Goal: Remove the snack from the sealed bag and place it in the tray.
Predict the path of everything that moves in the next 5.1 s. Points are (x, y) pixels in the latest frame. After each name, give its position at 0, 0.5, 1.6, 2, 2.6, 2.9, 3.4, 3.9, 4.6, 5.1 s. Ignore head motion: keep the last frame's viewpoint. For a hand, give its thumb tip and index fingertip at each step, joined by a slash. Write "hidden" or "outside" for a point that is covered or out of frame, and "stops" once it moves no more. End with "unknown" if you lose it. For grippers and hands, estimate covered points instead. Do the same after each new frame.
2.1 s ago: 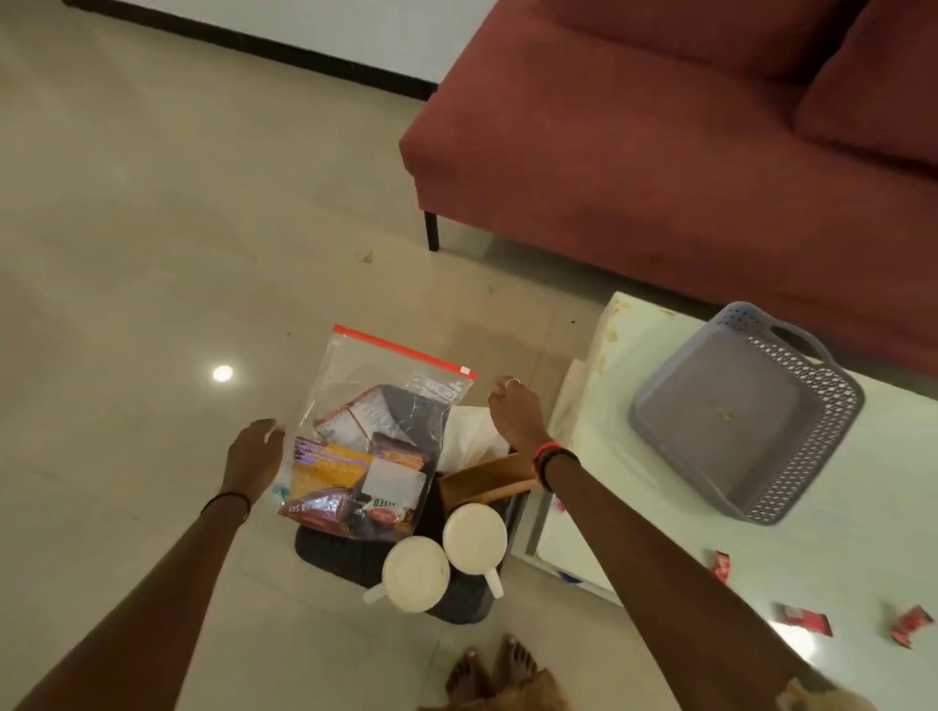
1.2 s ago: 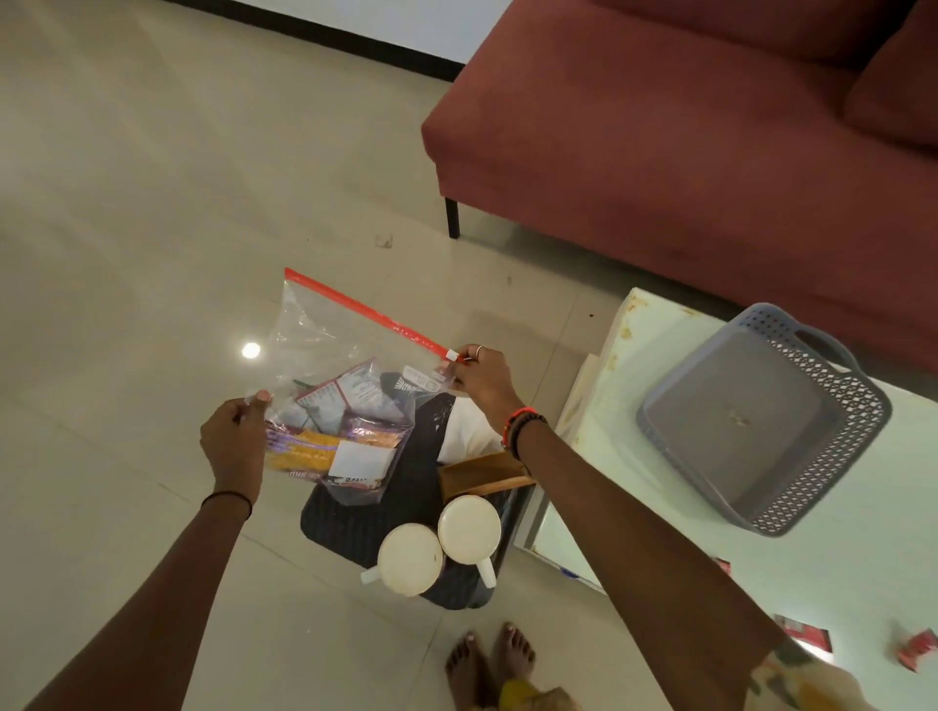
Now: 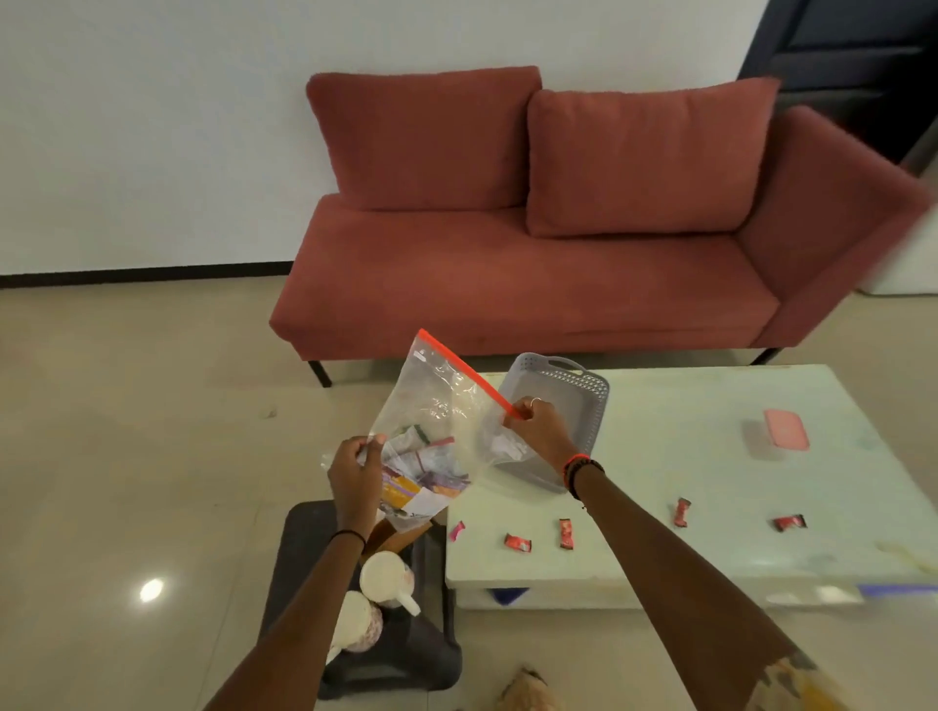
clear zip bag with red seal: (432, 432) (561, 404) (656, 394) (648, 395) (652, 388) (681, 384) (703, 386) (692, 386) (692, 352) (687, 353)
white snack packet with red trim: (432, 462) (563, 433) (676, 405) (663, 406) (666, 399) hidden hidden hidden hidden hidden
yellow and maroon snack packet: (399, 491) (529, 462) hidden hidden hidden hidden hidden hidden hidden hidden
left hand: (382, 437)/(378, 443) (505, 412)/(496, 417) (638, 337)/(642, 340) (630, 336)/(634, 341) (598, 343)/(599, 346) (619, 356)/(615, 354) (732, 313)/(716, 311) (694, 326)/(682, 327) (619, 356)/(610, 357) (601, 372)/(593, 369)
right hand: (504, 418)/(508, 420) (608, 363)/(607, 366) (674, 345)/(666, 343) (736, 366)/(728, 350) (734, 335)/(727, 333) (733, 318)/(724, 319) (739, 314)/(719, 314) (732, 310)/(715, 310) (749, 281)/(739, 280) (743, 281)/(732, 278)

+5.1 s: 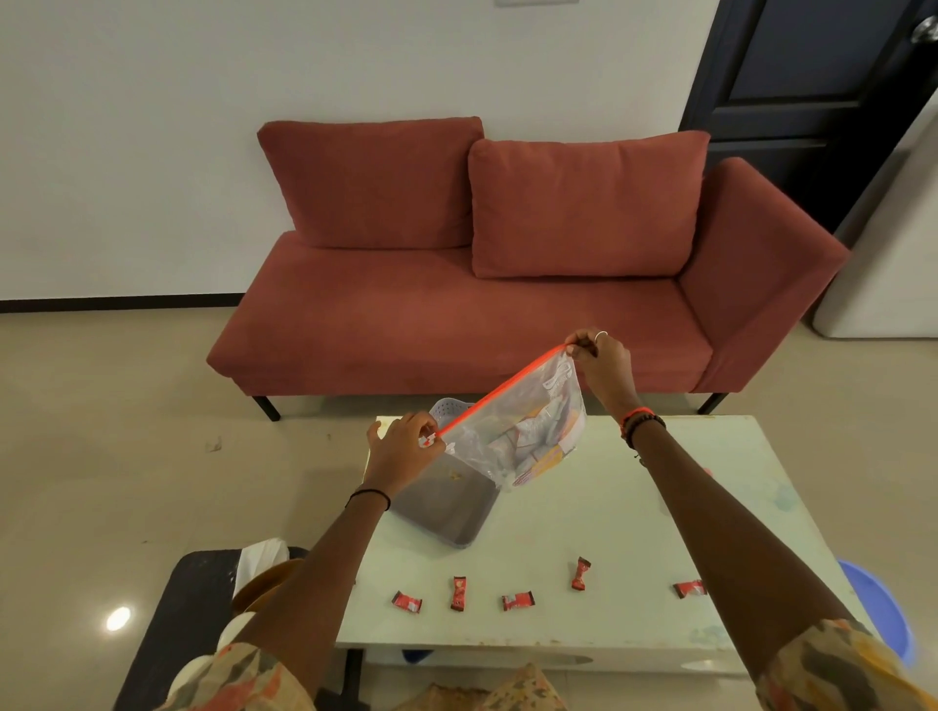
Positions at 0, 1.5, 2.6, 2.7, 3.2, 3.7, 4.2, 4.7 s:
clear zip bag with red seal: (520, 422) (447, 468) (390, 434) (384, 428) (364, 409) (366, 377) (363, 388) (363, 395)
white snack packet with red trim: hidden hidden hidden (392, 436) (408, 353) (470, 369) (455, 418) (461, 418)
white snack packet with green trim: hidden (455, 459) hidden hidden (365, 402) (360, 381) (361, 392) (358, 400)
purple salted peanuts packet: hidden hidden hidden hidden hidden (381, 370) (379, 381) (375, 389)
left hand: (439, 439)/(432, 436) (430, 417)/(426, 435) (383, 392)/(383, 400) (376, 386)/(376, 394) (357, 359)/(347, 372) (348, 346)/(346, 353) (343, 361)/(342, 365) (346, 371)/(346, 375)
right hand: (578, 350)/(570, 347) (479, 471)/(476, 478) (402, 436)/(411, 440) (395, 422)/(403, 429) (431, 359)/(423, 357) (483, 380)/(477, 378) (469, 421)/(465, 421) (474, 418)/(480, 414)

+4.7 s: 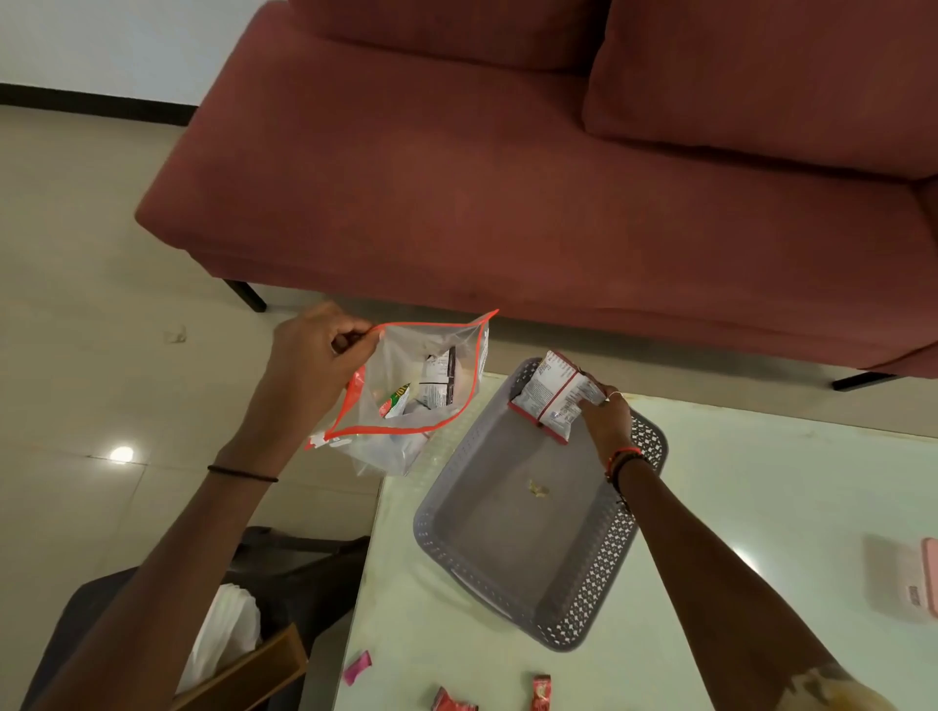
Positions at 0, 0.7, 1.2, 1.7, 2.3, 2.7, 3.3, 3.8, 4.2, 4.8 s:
clear zip bag with red seal: (410, 388) (416, 426) (446, 495) (484, 546) (398, 539) (393, 477) (426, 432) (438, 414) (451, 400) (487, 493)
white snack packet with red trim: (555, 394) (555, 397) (583, 399) stops
white snack packet with green trim: (397, 399) (401, 437) (440, 494) (429, 516) (416, 541) (574, 368) (639, 432) (618, 428) (643, 428) (643, 428)
purple salted peanuts packet: (438, 377) (448, 410) (485, 444) (540, 494) (468, 535) (438, 459) (466, 428) (477, 406) (488, 392) (529, 487)
left hand: (374, 329)/(372, 334) (379, 364)/(379, 366) (444, 394)/(443, 390) (475, 435)/(468, 434) (408, 423)/(408, 428) (370, 386)/(364, 405) (389, 343)/(384, 351) (411, 340)/(408, 338) (422, 332)/(418, 332) (490, 383)/(486, 383)
right hand: (583, 404)/(590, 394) (596, 386)/(589, 388) (444, 457)/(435, 446) (458, 487)/(464, 488) (479, 465)/(459, 458) (649, 361)/(631, 347) (670, 428)/(656, 416) (655, 422)/(642, 416) (651, 399)/(657, 394) (524, 451)/(500, 447)

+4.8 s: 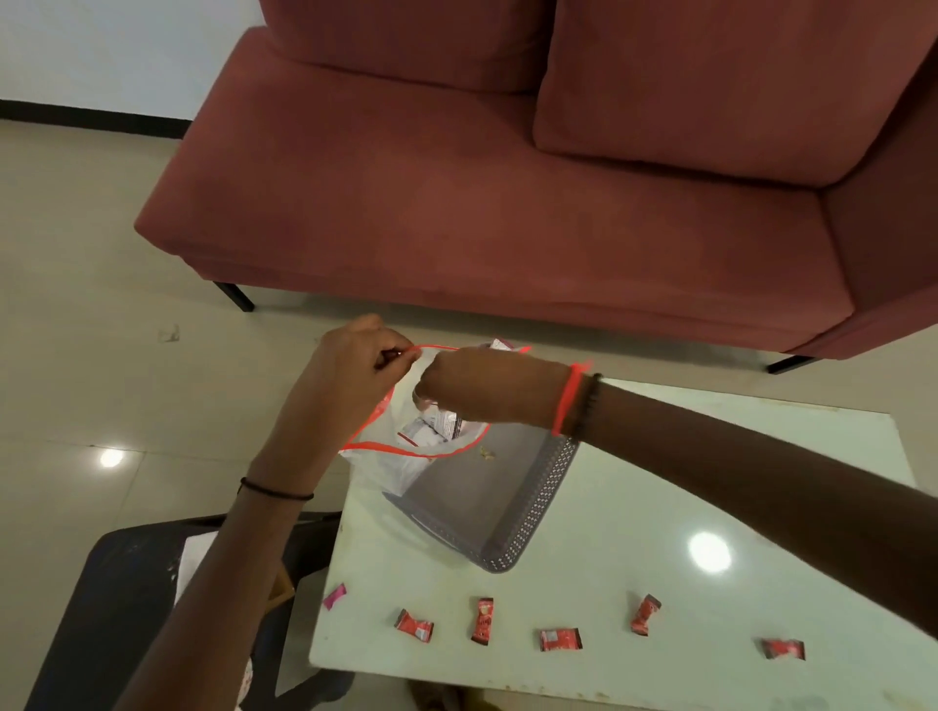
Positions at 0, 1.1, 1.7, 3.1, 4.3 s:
clear zip bag with red seal: (410, 425) (451, 452) (401, 418) (355, 366) (454, 484)
purple salted peanuts packet: (440, 421) (453, 450) (423, 410) (487, 394) (494, 395)
left hand: (411, 351)/(410, 352) (436, 374)/(434, 381) (381, 352)/(380, 357) (324, 320)/(321, 321) (427, 409)/(426, 401)
right hand: (445, 403)/(431, 403) (463, 443)/(466, 439) (461, 376)/(437, 371) (505, 368)/(508, 365) (430, 485)/(438, 481)

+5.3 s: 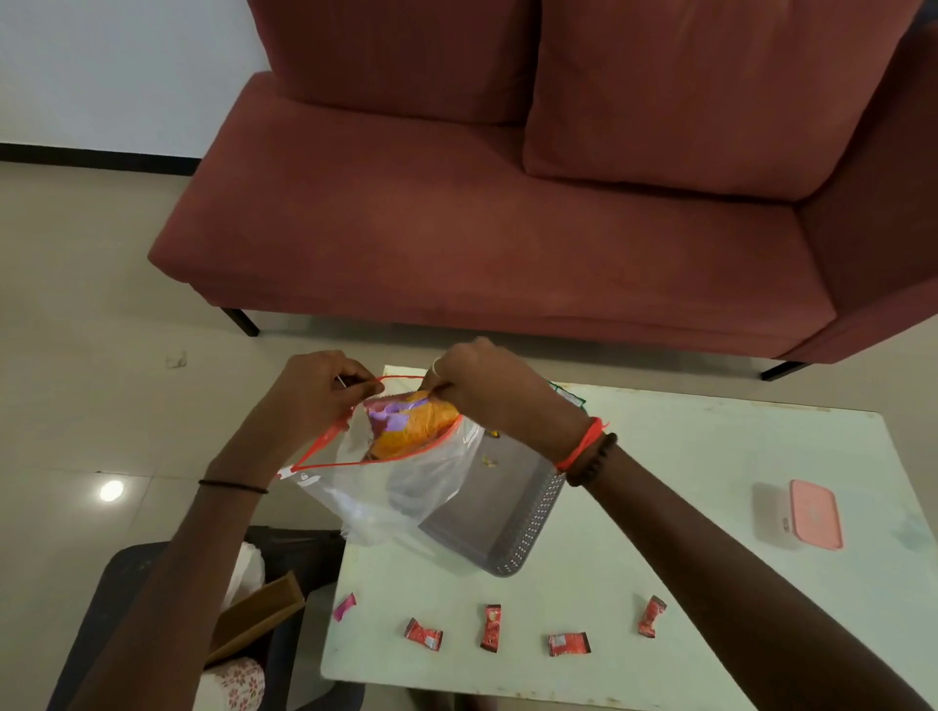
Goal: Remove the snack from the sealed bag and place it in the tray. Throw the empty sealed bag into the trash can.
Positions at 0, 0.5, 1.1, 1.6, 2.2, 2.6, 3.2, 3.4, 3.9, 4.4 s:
clear zip bag with red seal: (388, 469) (383, 447) (397, 430) (404, 435) (420, 445) (442, 445) (473, 497) (507, 522) (578, 657) outside
yellow and maroon snack packet: (410, 425) (538, 304) (544, 431) (538, 425) stops
left hand: (371, 382)/(372, 381) (374, 387)/(373, 385) (373, 380)/(372, 377) (381, 386)/(381, 380) (403, 391)/(408, 388) (382, 431)/(380, 426) (462, 510)/(474, 497) (496, 538)/(508, 525) (579, 686)/(545, 609) (657, 687)/(628, 641)
right hand: (437, 388)/(418, 382) (575, 315)/(573, 303) (568, 422)/(563, 422) (563, 413)/(560, 410) (466, 491)/(476, 430) (501, 447)/(496, 428) (519, 503)/(514, 480) (559, 538)/(534, 530) outside/(606, 637) outside

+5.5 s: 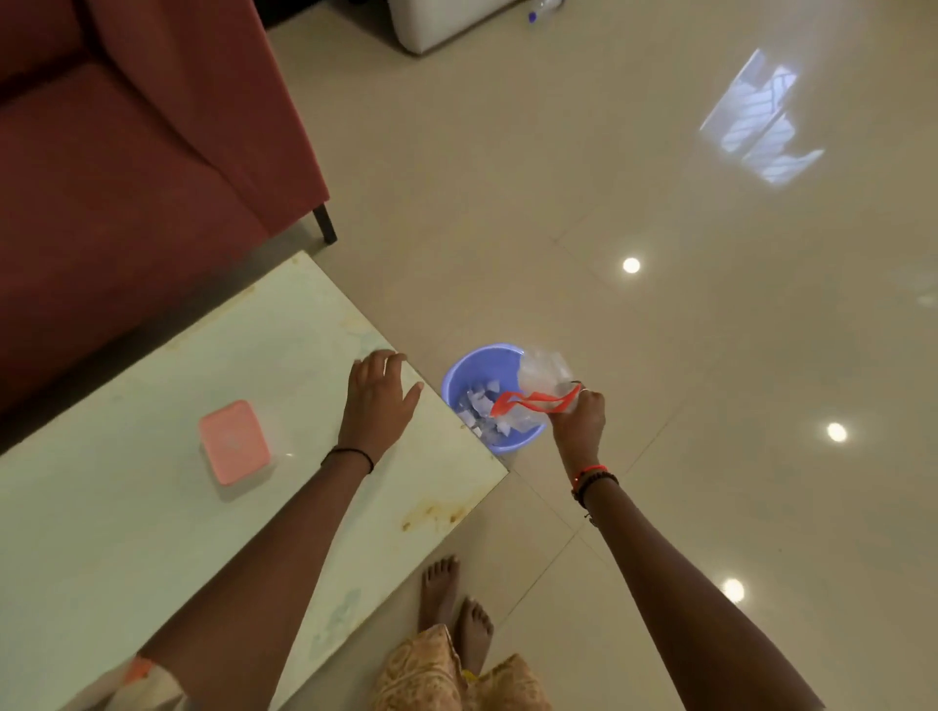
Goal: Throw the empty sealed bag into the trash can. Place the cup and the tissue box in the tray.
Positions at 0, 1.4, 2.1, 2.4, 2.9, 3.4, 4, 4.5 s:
clear zip bag with red seal: (539, 388) (509, 406) (509, 406) hidden hidden hidden hidden hidden
left hand: (417, 381)/(402, 359) (297, 435)/(281, 411) outside outside outside outside outside outside
right hand: (552, 401)/(554, 402) (438, 437)/(415, 409) outside outside outside outside outside outside

